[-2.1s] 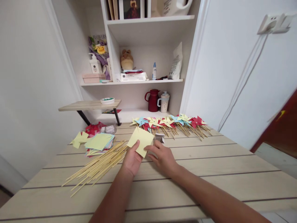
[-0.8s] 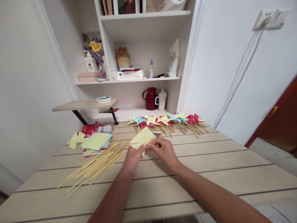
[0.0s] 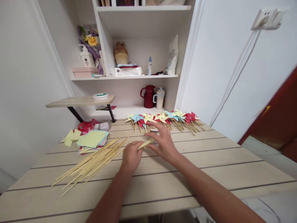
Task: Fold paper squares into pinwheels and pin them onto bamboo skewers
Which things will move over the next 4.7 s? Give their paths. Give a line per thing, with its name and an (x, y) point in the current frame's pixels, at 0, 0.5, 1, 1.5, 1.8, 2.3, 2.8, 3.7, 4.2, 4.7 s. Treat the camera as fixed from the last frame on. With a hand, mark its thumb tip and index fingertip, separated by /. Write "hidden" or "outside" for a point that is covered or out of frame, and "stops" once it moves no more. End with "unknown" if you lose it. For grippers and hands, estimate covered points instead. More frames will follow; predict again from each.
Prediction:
pale yellow pinwheel paper: (146, 144) (150, 134) (147, 137) (146, 136) (145, 136) (147, 137) (145, 140) (133, 138) (134, 139) (136, 140)
left hand: (145, 147)/(148, 144) (136, 135)/(134, 130) (147, 141)/(146, 139) (143, 139)/(145, 142) (141, 139)/(143, 143) (144, 141)/(144, 145) (144, 141)/(145, 141) (132, 138)/(132, 139) (135, 138)/(135, 140) (136, 139)/(136, 139)
right hand: (148, 144)/(145, 136) (151, 136)/(151, 135) (149, 139)/(148, 138) (150, 135)/(148, 137) (149, 137)/(147, 140) (148, 140)/(147, 139) (147, 142)/(146, 142) (149, 142)/(145, 133) (143, 149)/(139, 147) (144, 149)/(139, 148)

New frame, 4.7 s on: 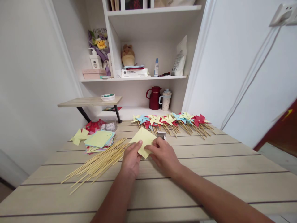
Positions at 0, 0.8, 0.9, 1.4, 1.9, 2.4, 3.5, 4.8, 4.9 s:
pale yellow pinwheel paper: (143, 141) (146, 138) (146, 138) (146, 138) (153, 140) (153, 141) (157, 138) (147, 141) (148, 141)
left hand: (144, 140)/(143, 141) (148, 142)/(147, 143) (148, 142)/(147, 144) (148, 142)/(147, 143) (150, 144)/(152, 147) (150, 143)/(150, 143) (157, 139)/(154, 139) (146, 141)/(146, 141) (148, 142)/(147, 141)
right hand: (152, 151)/(146, 150) (152, 146)/(153, 149) (152, 146)/(154, 149) (152, 145)/(154, 147) (152, 146)/(153, 140) (153, 147)/(151, 142) (156, 142)/(153, 137) (152, 148)/(150, 148) (152, 147)/(151, 148)

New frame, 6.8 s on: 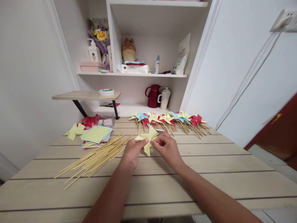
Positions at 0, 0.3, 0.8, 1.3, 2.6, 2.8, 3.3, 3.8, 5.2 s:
pale yellow pinwheel paper: (148, 139) (149, 139) (153, 141) (155, 138) (149, 140) (148, 140) (148, 142) (150, 141) (151, 141)
left hand: (151, 140)/(149, 141) (148, 139)/(147, 138) (152, 141)/(152, 142) (150, 136)/(146, 132) (147, 139)/(147, 138) (147, 139)/(146, 139) (148, 140)/(148, 140) (150, 141)/(150, 139) (153, 141)/(151, 138)
right hand: (152, 141)/(155, 146) (153, 139)/(157, 127) (152, 145)/(153, 142) (154, 143)/(153, 140) (157, 136)/(154, 137) (162, 135)/(160, 125) (154, 147)/(154, 148) (154, 141)/(158, 147) (155, 142)/(159, 147)

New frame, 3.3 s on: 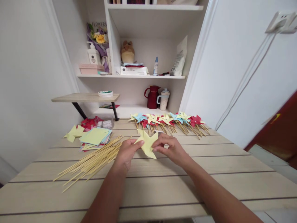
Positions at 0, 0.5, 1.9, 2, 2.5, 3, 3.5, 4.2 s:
pale yellow pinwheel paper: (147, 143) (148, 142) (150, 142) (150, 142) (150, 142) (149, 140) (151, 141) (153, 140)
left hand: (147, 142)/(147, 141) (148, 142)/(149, 140) (151, 143)/(150, 140) (151, 143)/(150, 140) (150, 142)/(149, 139) (148, 140)/(147, 138) (151, 142)/(150, 139) (151, 140)/(147, 135)
right hand: (153, 148)/(152, 149) (152, 143)/(156, 148) (154, 143)/(157, 148) (154, 143)/(157, 148) (152, 143)/(156, 147) (153, 142)/(154, 130) (152, 142)/(152, 142) (154, 141)/(154, 142)

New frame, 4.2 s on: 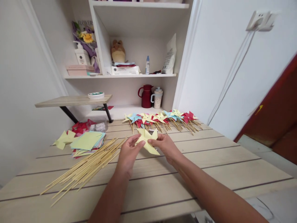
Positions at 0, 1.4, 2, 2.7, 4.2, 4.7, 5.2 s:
pale yellow pinwheel paper: (148, 140) (146, 140) (147, 141) (147, 142) (140, 139) (145, 142) (146, 142)
left hand: (145, 141)/(141, 135) (145, 144)/(145, 143) (148, 145)/(146, 143) (148, 147)/(146, 143) (141, 140)/(139, 141) (147, 144)/(144, 144) (148, 143)/(144, 143)
right hand: (148, 141)/(149, 142) (147, 144)/(146, 141) (148, 144)/(147, 142) (150, 147)/(148, 146) (151, 136)/(148, 132) (149, 143)/(148, 143) (149, 143)/(149, 143)

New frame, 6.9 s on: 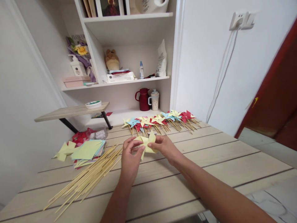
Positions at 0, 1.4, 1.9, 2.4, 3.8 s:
pale yellow pinwheel paper: (147, 144) (146, 151) (146, 143) (144, 147) (147, 145)
left hand: (144, 146)/(142, 144) (140, 144)/(140, 140) (141, 144)/(140, 142) (146, 149)/(144, 151) (142, 147)/(143, 150)
right hand: (147, 145)/(148, 145) (146, 151)/(146, 151) (148, 144)/(147, 143) (146, 148)/(146, 148) (153, 135)/(151, 130)

